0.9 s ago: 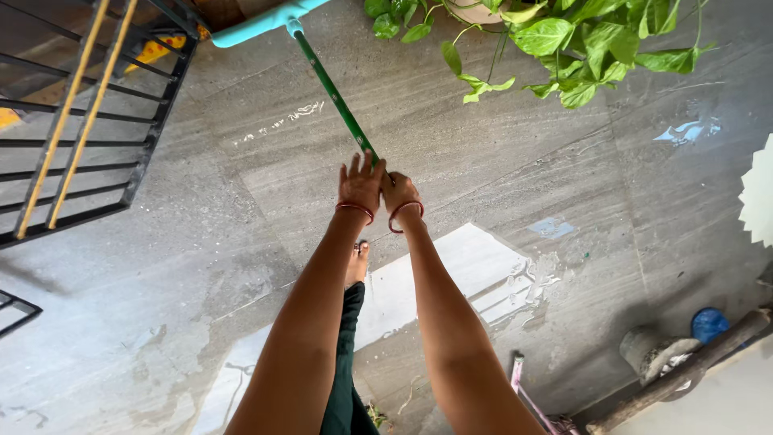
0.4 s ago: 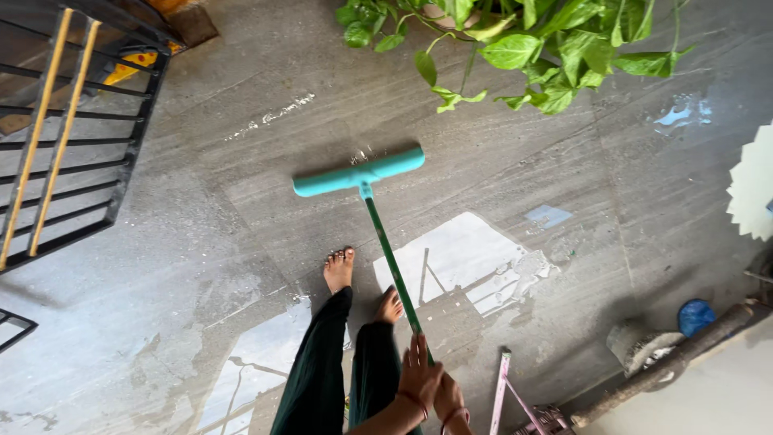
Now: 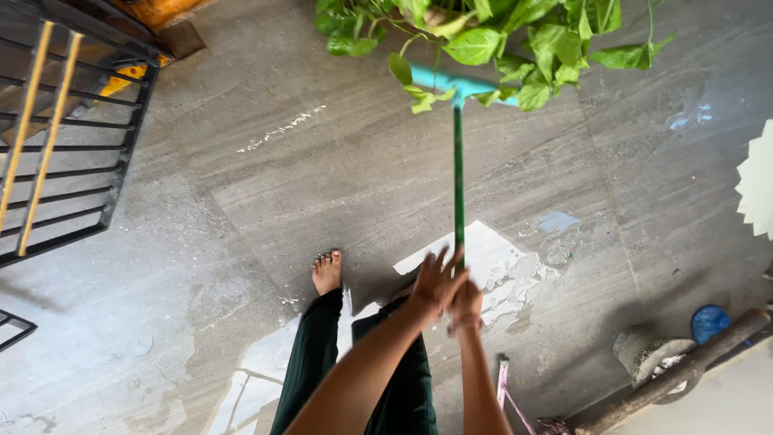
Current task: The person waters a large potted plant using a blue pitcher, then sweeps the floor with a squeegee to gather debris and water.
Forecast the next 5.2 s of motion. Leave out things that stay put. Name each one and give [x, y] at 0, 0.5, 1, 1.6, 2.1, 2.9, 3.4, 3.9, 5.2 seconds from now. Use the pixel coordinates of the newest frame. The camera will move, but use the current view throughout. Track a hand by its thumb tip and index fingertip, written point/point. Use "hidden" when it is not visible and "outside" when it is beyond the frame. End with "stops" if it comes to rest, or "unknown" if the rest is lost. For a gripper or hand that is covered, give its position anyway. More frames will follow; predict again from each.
turquoise floor squeegee with green handle: [459, 163] [441, 203] [469, 195] [486, 184] [513, 185] [615, 85] [592, 13] outside [625, 38]
left hand: [456, 290]/[464, 273] [447, 330]/[460, 308] [486, 310]/[491, 295] [481, 295]/[491, 277] [482, 290]/[489, 283] [474, 182]/[496, 165] [496, 131]/[509, 113] [495, 132]/[508, 113] [485, 135]/[497, 117]
right hand: [454, 276]/[452, 283] [452, 302]/[444, 311] [489, 314]/[487, 320] [466, 305]/[466, 308] [487, 300]/[481, 306] [559, 154]/[552, 160] [534, 82]/[557, 76] [531, 82]/[550, 74] [570, 98]/[580, 98]

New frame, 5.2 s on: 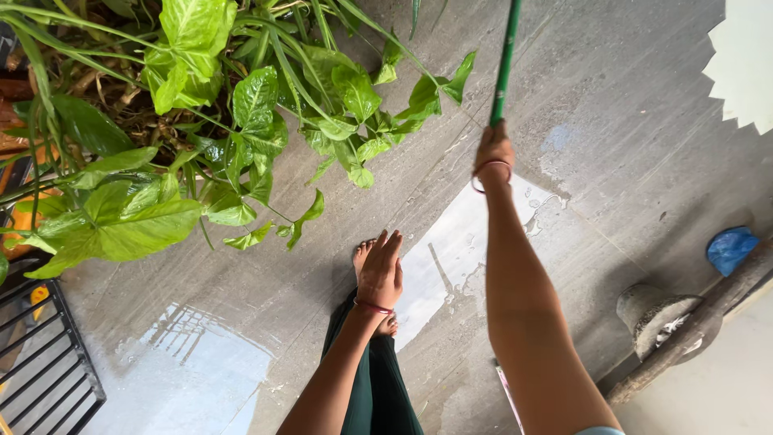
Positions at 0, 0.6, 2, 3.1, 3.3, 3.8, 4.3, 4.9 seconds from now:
turquoise floor squeegee with green handle: [511, 39] [421, 206] [500, 272] [479, 145] [455, 245] [442, 302] [414, 142] [481, 344]
left hand: [396, 259]/[398, 236] [399, 275]/[401, 253] [405, 288]/[411, 268] [401, 308]/[407, 287] [401, 307]/[407, 286] [381, 334]/[386, 312] [372, 348]/[376, 326] [394, 374]/[401, 352]
right hand: [486, 131]/[499, 120] [425, 326]/[439, 310] [467, 367]/[464, 379] [466, 242]/[470, 259] [438, 346]/[443, 356] [419, 421]/[425, 434] [443, 231]/[451, 245] outside

